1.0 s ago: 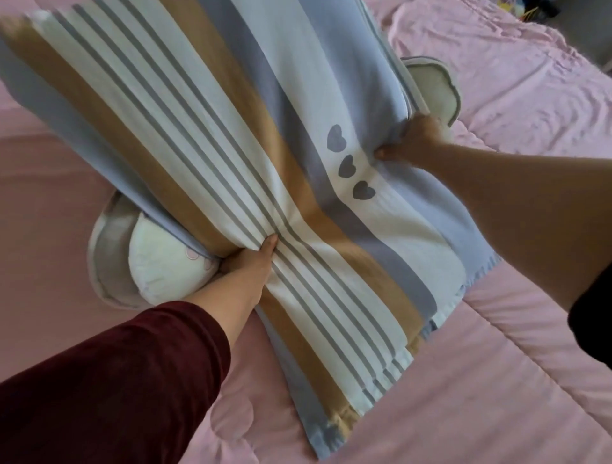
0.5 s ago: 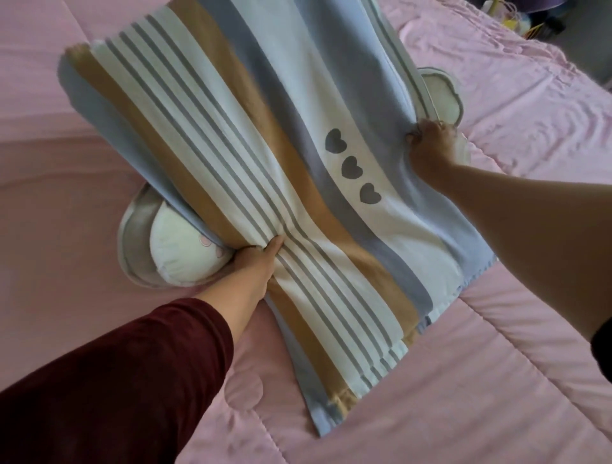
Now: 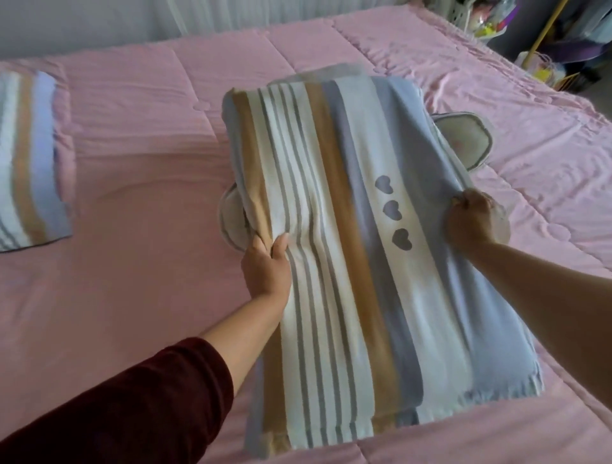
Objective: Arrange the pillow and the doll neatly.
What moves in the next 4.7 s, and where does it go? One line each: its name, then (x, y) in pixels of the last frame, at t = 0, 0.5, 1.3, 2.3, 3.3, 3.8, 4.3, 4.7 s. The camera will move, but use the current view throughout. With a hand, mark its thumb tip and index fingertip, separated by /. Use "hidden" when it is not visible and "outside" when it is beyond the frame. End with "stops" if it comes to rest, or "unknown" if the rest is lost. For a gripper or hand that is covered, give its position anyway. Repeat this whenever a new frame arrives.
striped pillow with hearts: (359, 244) (112, 334) outside outside outside stops
left hand: (279, 231)/(271, 245) outside outside outside outside (35, 406)/(44, 410) (278, 197)/(253, 178) (318, 156)/(270, 159)
right hand: (462, 197)/(458, 203) (262, 241)/(281, 262) outside outside outside (192, 347)/(216, 309) (380, 193)/(392, 168) (343, 169)/(367, 156)

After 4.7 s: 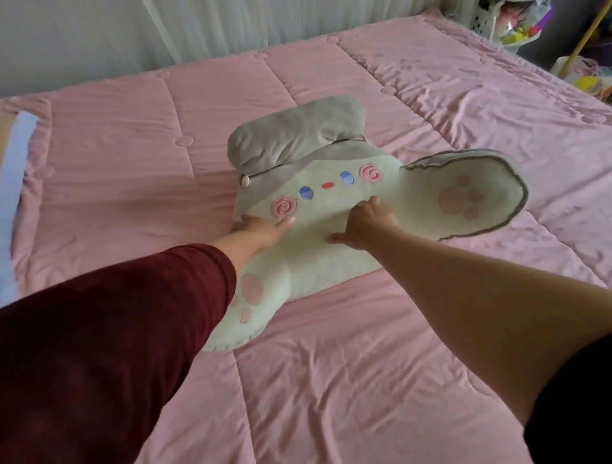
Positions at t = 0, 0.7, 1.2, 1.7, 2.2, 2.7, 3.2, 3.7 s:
grey and cream plush cat doll: (325, 206) (317, 216) (331, 230) (202, 267) outside outside outside outside
left hand: (295, 217)/(242, 215) (299, 230)/(245, 223) (299, 252)/(255, 243) (130, 319)/(106, 312) outside outside outside outside
right hand: (326, 235)/(360, 213) (337, 229)/(345, 219) (354, 251)/(361, 248) (261, 288)/(274, 282) outside outside outside outside

